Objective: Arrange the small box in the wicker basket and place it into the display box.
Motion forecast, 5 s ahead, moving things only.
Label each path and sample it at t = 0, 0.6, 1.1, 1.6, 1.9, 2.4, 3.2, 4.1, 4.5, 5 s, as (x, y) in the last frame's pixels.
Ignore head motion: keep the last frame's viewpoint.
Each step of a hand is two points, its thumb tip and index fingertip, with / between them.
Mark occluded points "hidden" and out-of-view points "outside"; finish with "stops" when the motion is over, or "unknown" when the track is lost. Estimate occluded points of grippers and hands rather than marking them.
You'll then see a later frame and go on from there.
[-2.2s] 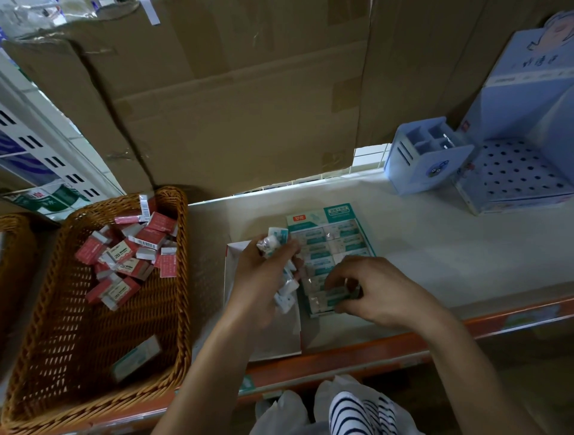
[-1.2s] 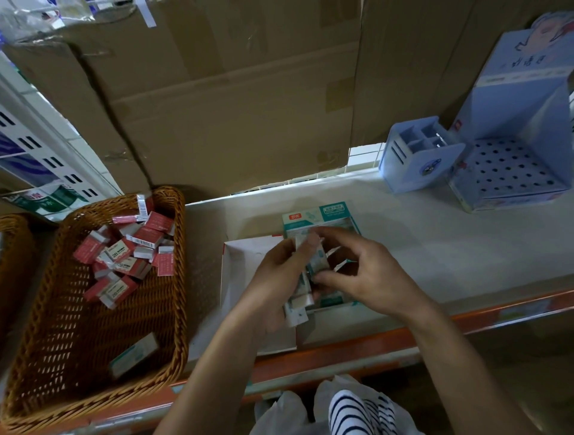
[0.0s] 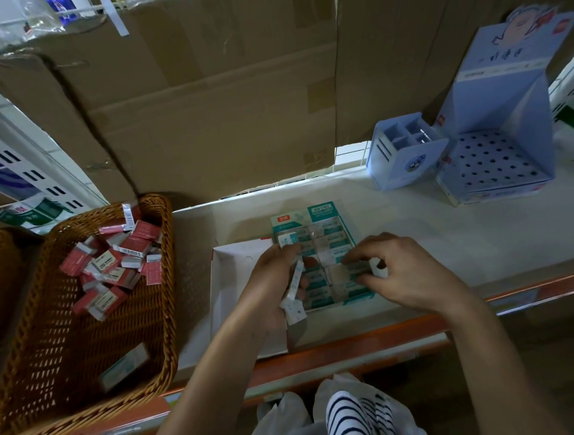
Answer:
bunch of teal and white erasers: (291, 274) (295, 269) (307, 275) (293, 275) (287, 263) (284, 252) (280, 271) (288, 252) (291, 243) (313, 219)
left hand: (299, 245)/(311, 246) (298, 247)/(309, 247) (317, 248)/(325, 244) (314, 235)/(322, 230) (300, 227)/(306, 231) (292, 227)/(290, 219) (291, 213)/(293, 213) (289, 223)/(289, 217) (288, 235)/(287, 207) (306, 230)/(306, 209)
right hand: (354, 271)/(336, 253) (327, 295)/(333, 275) (335, 271)/(335, 259) (331, 261)/(294, 228) (337, 230)/(331, 211) (322, 232)/(316, 207) (320, 207)/(315, 207) (326, 233)/(320, 218) (297, 248)/(292, 221) (324, 229)/(325, 214)

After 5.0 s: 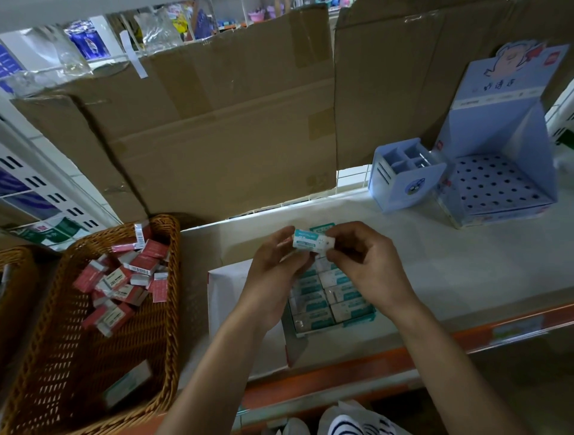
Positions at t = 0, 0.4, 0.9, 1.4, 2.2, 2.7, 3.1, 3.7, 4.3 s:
teal and white eraser: (127, 383) (127, 383) (127, 383) (127, 383) (116, 343) (190, 299) (251, 263) (293, 265) hidden
left hand: (306, 251)/(306, 231) (324, 253)/(321, 230) (297, 261)/(300, 244) (282, 262)/(282, 252) (141, 336)/(120, 324) (196, 279)/(221, 287) (242, 259)/(248, 247) (267, 277)/(267, 257) (211, 275)/(210, 262)
right hand: (324, 251)/(324, 236) (330, 268)/(310, 236) (336, 261)/(322, 250) (302, 264)/(293, 253) (143, 333)/(115, 317) (204, 279)/(194, 264) (249, 283)/(246, 252) (300, 268)/(291, 248) (255, 265)/(254, 247)

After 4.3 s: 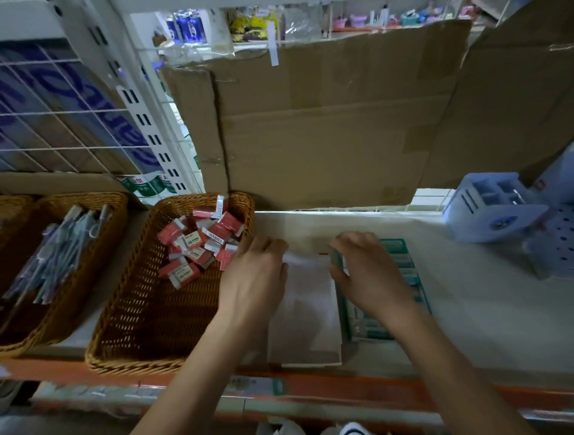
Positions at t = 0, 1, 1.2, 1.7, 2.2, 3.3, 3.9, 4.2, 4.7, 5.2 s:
teal eraser display box: (383, 289) (383, 289) (383, 289) (383, 289) (383, 289) (381, 241) stops
bunch of red and white erasers: hidden hidden hidden (173, 233) (254, 256) (302, 277) (297, 279) (284, 274) (280, 271) (279, 273)
red and white eraser: hidden (217, 231) (217, 234) (230, 223) (294, 248) (365, 238) (332, 270) (332, 271) (339, 261) (309, 282)
left hand: (284, 259)/(284, 246) (207, 255)/(199, 217) (201, 256)/(198, 219) (197, 242)/(191, 218) (277, 241)/(279, 235) (321, 277)/(313, 261) (322, 268)/(322, 255) (306, 265)/(299, 247) (288, 263)/(283, 246) (290, 260)/(280, 251)
right hand: (325, 260)/(325, 243) (213, 234)/(205, 210) (209, 237)/(205, 213) (211, 221)/(210, 219) (270, 232)/(269, 236) (352, 233)/(353, 226) (304, 289)/(302, 240) (321, 282)/(302, 239) (331, 275)/(327, 239) (329, 280)/(313, 267)

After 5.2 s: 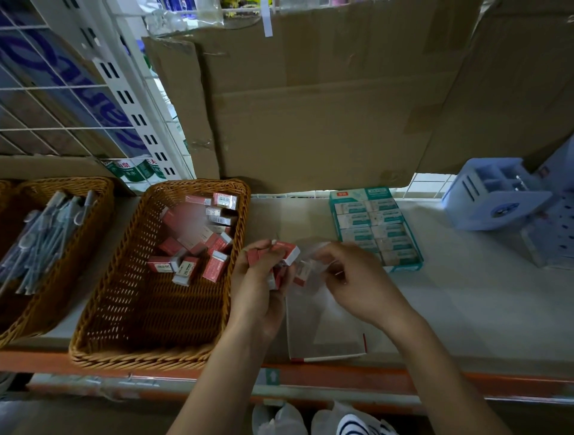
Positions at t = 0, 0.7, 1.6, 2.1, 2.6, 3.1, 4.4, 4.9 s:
white and red display box: (325, 302) (327, 301) (328, 300) (327, 301) (330, 302) (330, 302) (335, 297) (328, 300)
bunch of red and white erasers: (274, 262) (272, 260) (273, 260) (274, 261) (275, 261) (284, 273) (280, 267) (274, 273)
red and white eraser: hidden hidden hidden hidden (295, 251) (318, 247) (315, 253) hidden
left hand: (286, 249)/(274, 240) (286, 248)/(275, 238) (285, 249)/(275, 242) (287, 248)/(275, 242) (293, 248)/(282, 243) (305, 257)/(308, 254) (299, 255)/(291, 253) (291, 264)/(288, 252)
right hand: (325, 269)/(309, 256) (297, 260)/(299, 246) (305, 262)/(301, 252) (293, 268)/(288, 254) (299, 268)/(288, 230) (330, 237)/(322, 229) (329, 256)/(329, 257) (318, 276)/(297, 247)

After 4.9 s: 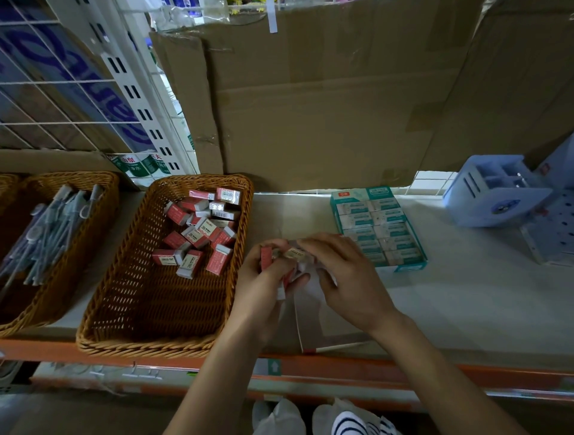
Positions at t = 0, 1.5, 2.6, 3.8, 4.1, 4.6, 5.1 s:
bunch of red and white erasers: (276, 265) (268, 254) (286, 272) (286, 257) (289, 258) (293, 259) (280, 260)
left hand: (293, 258)/(290, 245) (290, 245)/(267, 214) (308, 255)/(310, 251) (307, 257)/(302, 248) (310, 264)/(307, 250) (316, 266)/(308, 253) (287, 234)/(303, 240)
right hand: (319, 269)/(299, 241) (304, 273)/(294, 244) (329, 270)/(304, 247) (333, 300)/(338, 286) (325, 274)/(321, 263) (336, 276)/(330, 270) (315, 273)/(302, 244)

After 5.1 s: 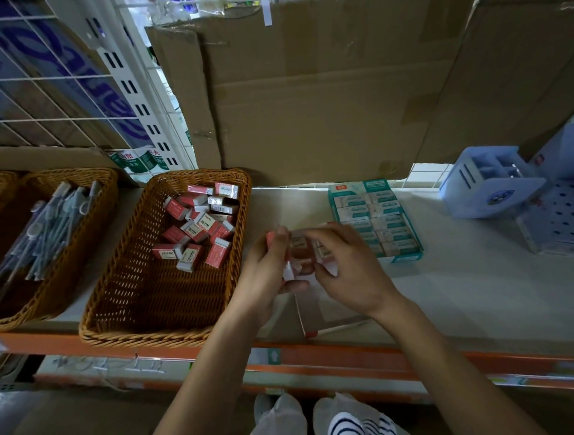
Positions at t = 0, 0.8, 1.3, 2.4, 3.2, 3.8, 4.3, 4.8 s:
bunch of red and white erasers: (278, 251) (278, 249) (282, 251) (303, 267) (287, 254) (295, 254) (301, 266) hidden
red and white eraser: hidden (306, 235) (305, 246) hidden (309, 271) hidden hidden hidden
red and white eraser: hidden hidden hidden (313, 243) (337, 260) (332, 265) (320, 266) hidden
left hand: (284, 226)/(300, 232) (296, 238)/(301, 231) (291, 250)/(292, 234) (298, 225)/(325, 239) (302, 258)/(302, 236) (319, 250)/(314, 243) (298, 256)/(302, 240) (283, 262)/(296, 240)
right hand: (313, 264)/(300, 235) (313, 245)/(310, 218) (308, 254)/(310, 235) (316, 235)/(310, 229) (333, 261)/(332, 251) (324, 264)/(315, 239) (319, 273)/(315, 256) (306, 286)/(300, 270)

